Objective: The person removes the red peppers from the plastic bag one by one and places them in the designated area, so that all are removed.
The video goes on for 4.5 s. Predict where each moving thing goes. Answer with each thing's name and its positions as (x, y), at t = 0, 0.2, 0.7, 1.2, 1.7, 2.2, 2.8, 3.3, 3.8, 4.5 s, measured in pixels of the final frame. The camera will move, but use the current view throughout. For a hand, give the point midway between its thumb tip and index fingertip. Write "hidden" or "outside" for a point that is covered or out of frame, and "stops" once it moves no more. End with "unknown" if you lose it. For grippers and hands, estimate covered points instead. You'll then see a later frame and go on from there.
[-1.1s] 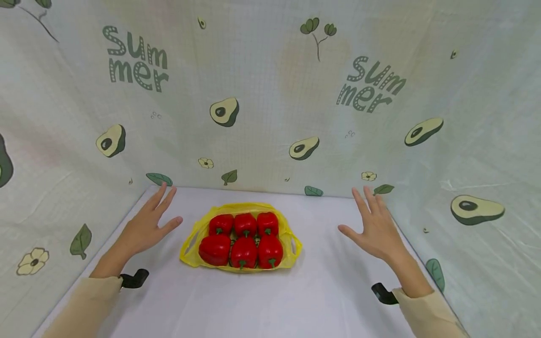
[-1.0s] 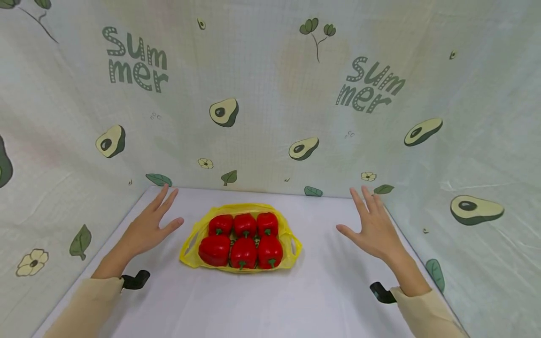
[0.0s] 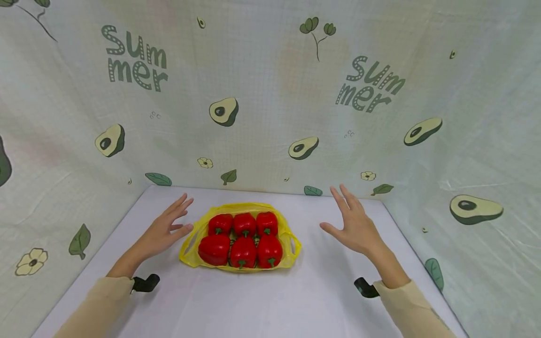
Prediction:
left hand: (191, 216) (195, 218) (199, 228) (199, 235) (200, 238) stops
right hand: (330, 208) (323, 209) (306, 212) (294, 219) (285, 224) (278, 232) (271, 237) (267, 245) (267, 252) (267, 252)

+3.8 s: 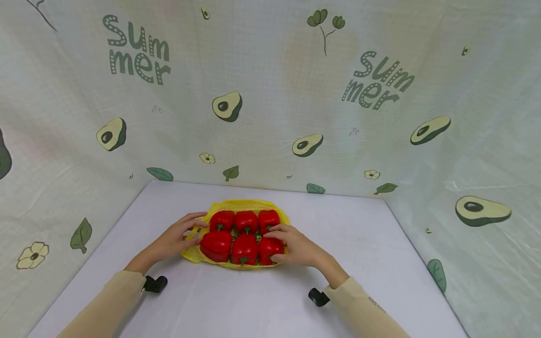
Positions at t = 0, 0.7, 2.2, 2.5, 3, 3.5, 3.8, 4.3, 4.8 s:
red bell pepper: (270, 250) (271, 250) (304, 218) (315, 215) (322, 215) (321, 221) stops
right hand: (269, 250) (270, 251) (305, 220) (316, 215) (324, 216) (322, 220) (319, 222) (319, 222) (318, 217)

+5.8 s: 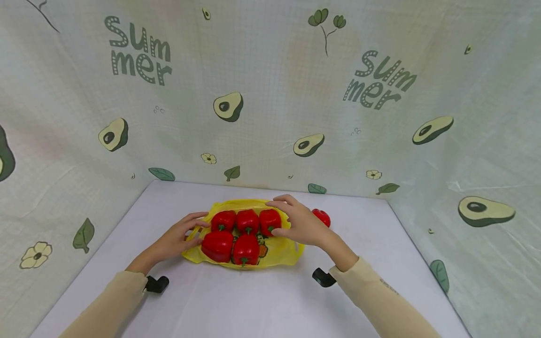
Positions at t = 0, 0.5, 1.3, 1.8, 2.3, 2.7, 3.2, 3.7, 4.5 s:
red bell pepper: (246, 250) (246, 250) (246, 250) (246, 251) (245, 252) (245, 252) (249, 248) (265, 239) (304, 218)
right hand: (270, 221) (254, 232) (245, 248) (242, 254) (241, 256) (242, 256) (246, 250) (261, 239) (302, 220)

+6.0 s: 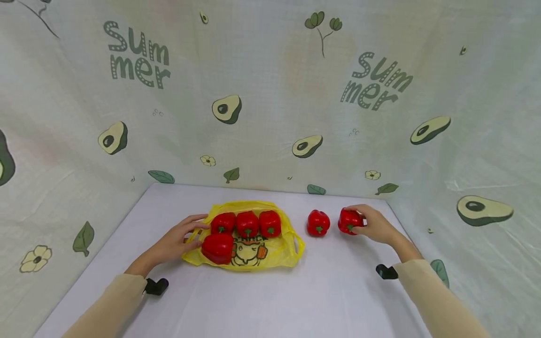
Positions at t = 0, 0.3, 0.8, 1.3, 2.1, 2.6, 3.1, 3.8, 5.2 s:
right hand: (353, 222) (352, 225) (349, 227) (346, 227) (345, 224) (324, 210) (279, 216) (232, 238) (218, 256)

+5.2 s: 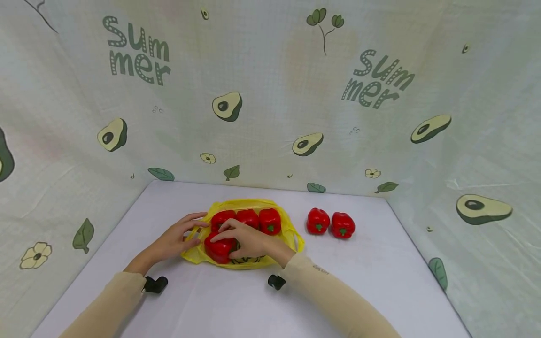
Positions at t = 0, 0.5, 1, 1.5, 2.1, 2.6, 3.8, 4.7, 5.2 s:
red bell pepper: (220, 247) (224, 250) (225, 251) (227, 251) (250, 236) (294, 211) (367, 208) (371, 221) (371, 228)
right hand: (218, 253) (219, 256) (222, 253) (222, 255) (247, 238) (294, 214) (372, 209) (374, 223) (374, 230)

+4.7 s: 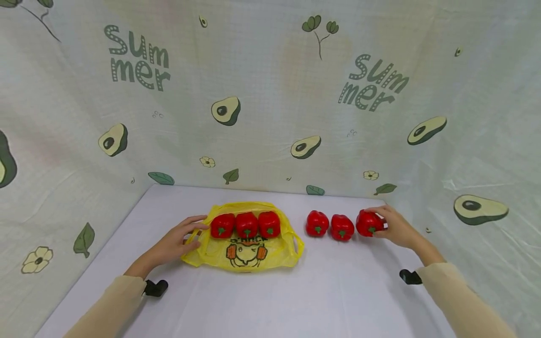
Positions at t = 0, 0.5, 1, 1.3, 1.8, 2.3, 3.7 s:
right hand: (373, 225) (373, 232) (373, 235) (375, 230) (342, 213) (293, 215) (267, 228)

